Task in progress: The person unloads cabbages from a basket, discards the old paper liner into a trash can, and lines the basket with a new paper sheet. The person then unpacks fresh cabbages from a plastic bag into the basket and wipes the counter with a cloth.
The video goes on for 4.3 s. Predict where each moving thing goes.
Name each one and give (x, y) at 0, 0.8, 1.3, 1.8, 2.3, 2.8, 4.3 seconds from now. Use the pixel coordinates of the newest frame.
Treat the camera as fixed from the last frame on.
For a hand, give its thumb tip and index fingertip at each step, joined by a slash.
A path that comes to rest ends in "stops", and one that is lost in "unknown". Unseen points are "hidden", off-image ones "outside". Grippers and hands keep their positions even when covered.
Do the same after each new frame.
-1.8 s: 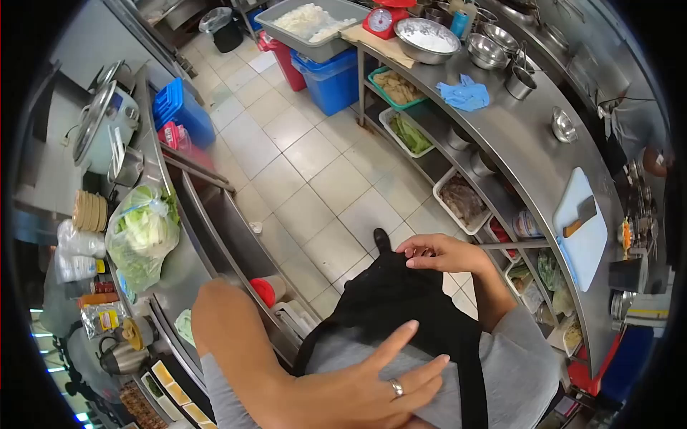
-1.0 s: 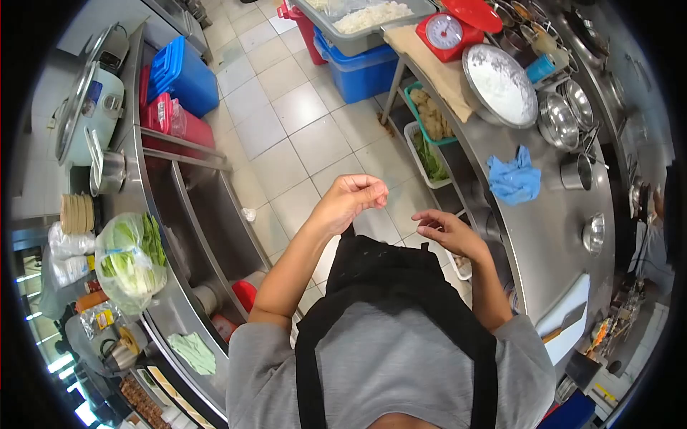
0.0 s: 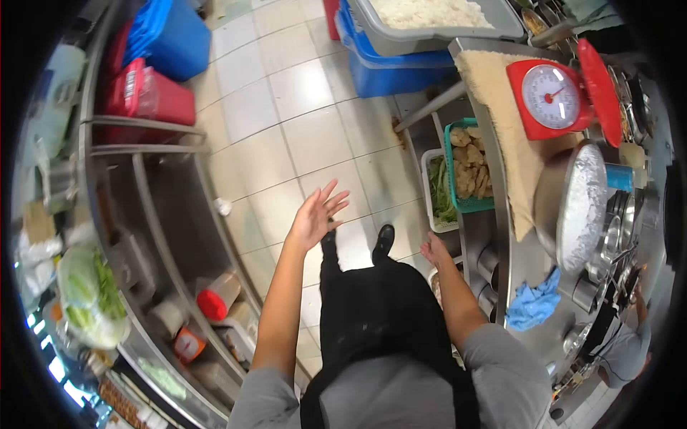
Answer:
white plastic basket: (440, 191) (420, 202) (388, 216) (326, 251) (284, 403) (254, 413) (221, 403)
long leafy napa cabbage: (441, 190) (415, 201) (381, 218) (322, 261) (302, 420) (261, 426) (223, 425)
round pale green cabbage: hidden (452, 183) (418, 188) (308, 197) (188, 350) (208, 399) (192, 398)
round whitish cabbage: hidden (446, 209) (419, 216) (353, 220) (231, 322) (196, 380) (170, 383)
brown paper liner with loose leaves: hidden hidden hidden hidden outside outside (258, 425)
left hand: (319, 189)/(339, 183) (392, 198)/(382, 197) (348, 210)/(347, 202) (290, 304)/(282, 298) (330, 423)/(318, 423) (315, 420)/(310, 420) (218, 418)/(230, 405)
right hand: (427, 232)/(424, 236) (409, 247)/(409, 247) (432, 250)/(433, 253) (394, 213)/(394, 212) (265, 311)/(251, 293) (185, 368)/(182, 365) (220, 422)/(202, 397)

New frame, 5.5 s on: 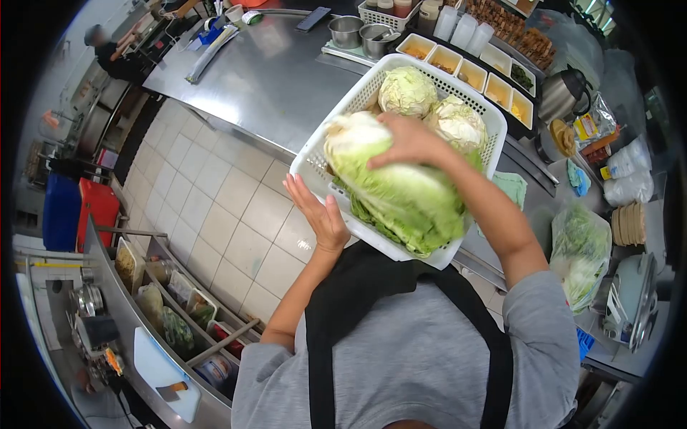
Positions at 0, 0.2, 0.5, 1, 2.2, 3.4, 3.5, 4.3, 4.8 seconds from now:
white plastic basket: (399, 161) (402, 155) (402, 156) (409, 146) (413, 151) stops
long leafy napa cabbage: (395, 182) (382, 191) (397, 182) (392, 183) (415, 184) (420, 177) (404, 185) (485, 126) (592, 275)
brown paper liner with loose leaves: (397, 143) (406, 141) (403, 141) (399, 142) (404, 166) stops
left hand: (332, 197)/(296, 175) (339, 197)/(302, 175) (336, 196)/(298, 177) (337, 200)/(303, 174) (388, 199)/(376, 175) (391, 199)/(371, 154) (364, 213)/(327, 187) (543, 139)/(483, 62) (632, 317)/(632, 266)
right hand: (375, 166)/(382, 122) (359, 197)/(367, 143) (390, 182)/(388, 125) (366, 210)/(363, 150) (462, 125)/(469, 108) (407, 139)/(402, 127) (389, 150)/(383, 146) (533, 125)/(494, 112) (610, 299)/(613, 265)

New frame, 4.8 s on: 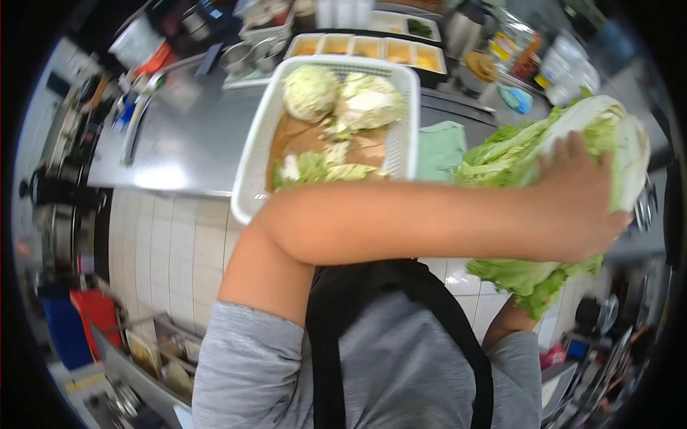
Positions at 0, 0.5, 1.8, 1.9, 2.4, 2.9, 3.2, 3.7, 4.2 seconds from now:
long leafy napa cabbage: (558, 188) (507, 203) (480, 188) stops
round pale green cabbage: (311, 92) (311, 92) (311, 92) (311, 92) (318, 86) (315, 92) (308, 92) (303, 43) (466, 117)
round whitish cabbage: (370, 102) (370, 102) (370, 102) (370, 102) (359, 106) (362, 108) (360, 103) (387, 72) (483, 89)
left hand: (618, 217)/(596, 160) (493, 170)/(506, 178) (333, 137)/(310, 121) (321, 130)/(289, 101) (336, 101)/(307, 62) (326, 94)/(291, 70) (312, 84)/(285, 77) (270, 33)/(292, 39) (454, 90)/(451, 102)
right hand: (589, 204)/(578, 167) (514, 190)/(537, 197) (438, 126)/(448, 101) (390, 122)/(398, 81) (369, 135)/(363, 84) (380, 132)/(358, 87) (375, 123)/(365, 75) (400, 70)/(400, 56) (493, 93)/(491, 88)

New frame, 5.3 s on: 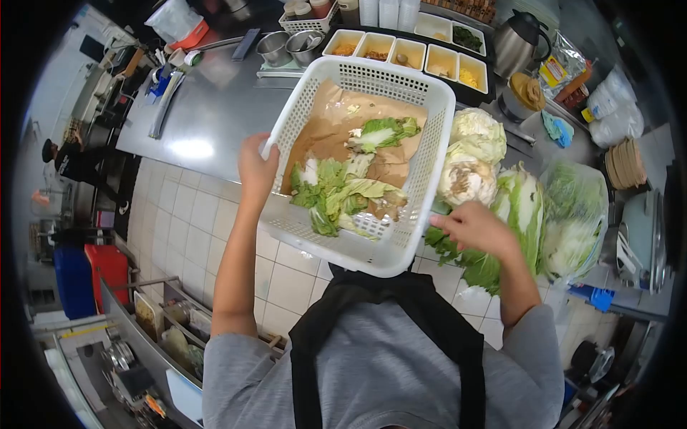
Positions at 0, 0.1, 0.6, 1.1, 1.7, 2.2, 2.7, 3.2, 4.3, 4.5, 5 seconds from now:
white plastic basket: (359, 164) (356, 165) (356, 161) (354, 162) (354, 160) (342, 171) stops
brown paper liner with loose leaves: (354, 152) (355, 153) (370, 157) (359, 180) (361, 183) (360, 194) (356, 192) (351, 196) (398, 177) (427, 177) (494, 333)
left hand: (273, 145)/(266, 133) (285, 140)/(285, 128) (332, 95)/(330, 97) (339, 220)/(337, 221) (344, 186)/(353, 161) (312, 209)/(331, 192) (318, 194)/(315, 170) (318, 185)/(311, 178) (285, 212)/(287, 199) (295, 230)/(299, 222) (330, 206)/(341, 205)
right hand: (437, 221)/(458, 238) (418, 234)/(429, 249) (420, 230)/(417, 235) (422, 229)/(417, 233) (396, 226)/(410, 212) (312, 225)/(350, 188) (318, 173)/(358, 183) (326, 192)/(368, 181) (383, 161)/(381, 157) (415, 164)/(408, 156) (473, 365)/(486, 349)

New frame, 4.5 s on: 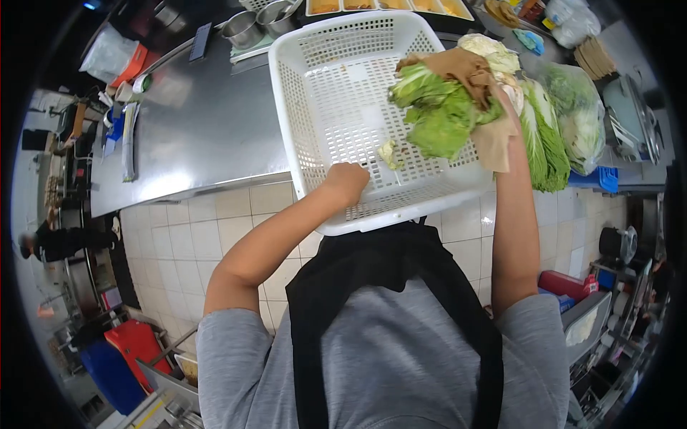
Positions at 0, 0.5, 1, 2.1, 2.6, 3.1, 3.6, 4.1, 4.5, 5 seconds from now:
brown paper liner with loose leaves: (453, 104) (564, 225) (571, 284) (567, 287) (558, 289) (554, 300) (573, 306) (581, 307) (604, 306) (623, 296)
small pale cabbage scrap: (389, 154) (397, 162) (423, 132) (419, 122) (424, 148) (405, 178) (517, 119) (592, 225) (620, 224) (619, 209)
left hand: (353, 197)/(353, 187) (381, 157)/(390, 153) (418, 127)/(420, 122) (408, 128)/(411, 120) (406, 148)/(414, 142) (390, 174)/(396, 170) (509, 129)/(515, 126) (589, 230)/(589, 227) (618, 227)/(618, 226) (618, 211)/(617, 210)
right hand: (475, 82)/(461, 78) (578, 243)/(578, 227) (564, 293)/(577, 288) (571, 310)/(577, 294) (559, 299)/(568, 291) (557, 304)/(565, 296) (579, 322)/(586, 309) (584, 320)/(590, 309) (603, 321)/(608, 313) (624, 307)/(626, 301)

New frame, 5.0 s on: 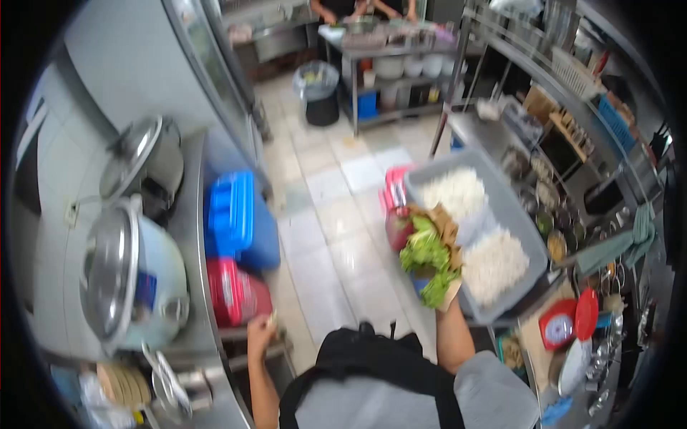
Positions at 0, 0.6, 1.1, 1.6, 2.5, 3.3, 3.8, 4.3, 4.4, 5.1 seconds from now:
brown paper liner with loose leaves: (433, 255) (370, 93) (329, 54) (312, 46) (309, 73) (295, 57) hidden hidden hidden hidden
small pale cabbage scrap: (272, 320) (264, 164) (264, 124) (283, 77) hidden hidden hidden hidden hidden hidden
left hand: (276, 323)/(275, 322) (266, 167)/(265, 169) (263, 125)/(262, 126) (283, 78)/(281, 79) (289, 66)/(288, 66) (295, 66)/(289, 62) (305, 139)/(306, 150) (377, 207)/(375, 213) (387, 219)/(386, 220) (471, 408)/(461, 402)
right hand: (457, 246)/(440, 231) (384, 86)/(371, 83) (340, 47)/(329, 50) (316, 39)/(309, 44) (312, 69)/(314, 69) (292, 62)/(294, 59) (292, 113)/(293, 117) (255, 206)/(255, 206) (262, 287)/(262, 290) (288, 348)/(286, 342)

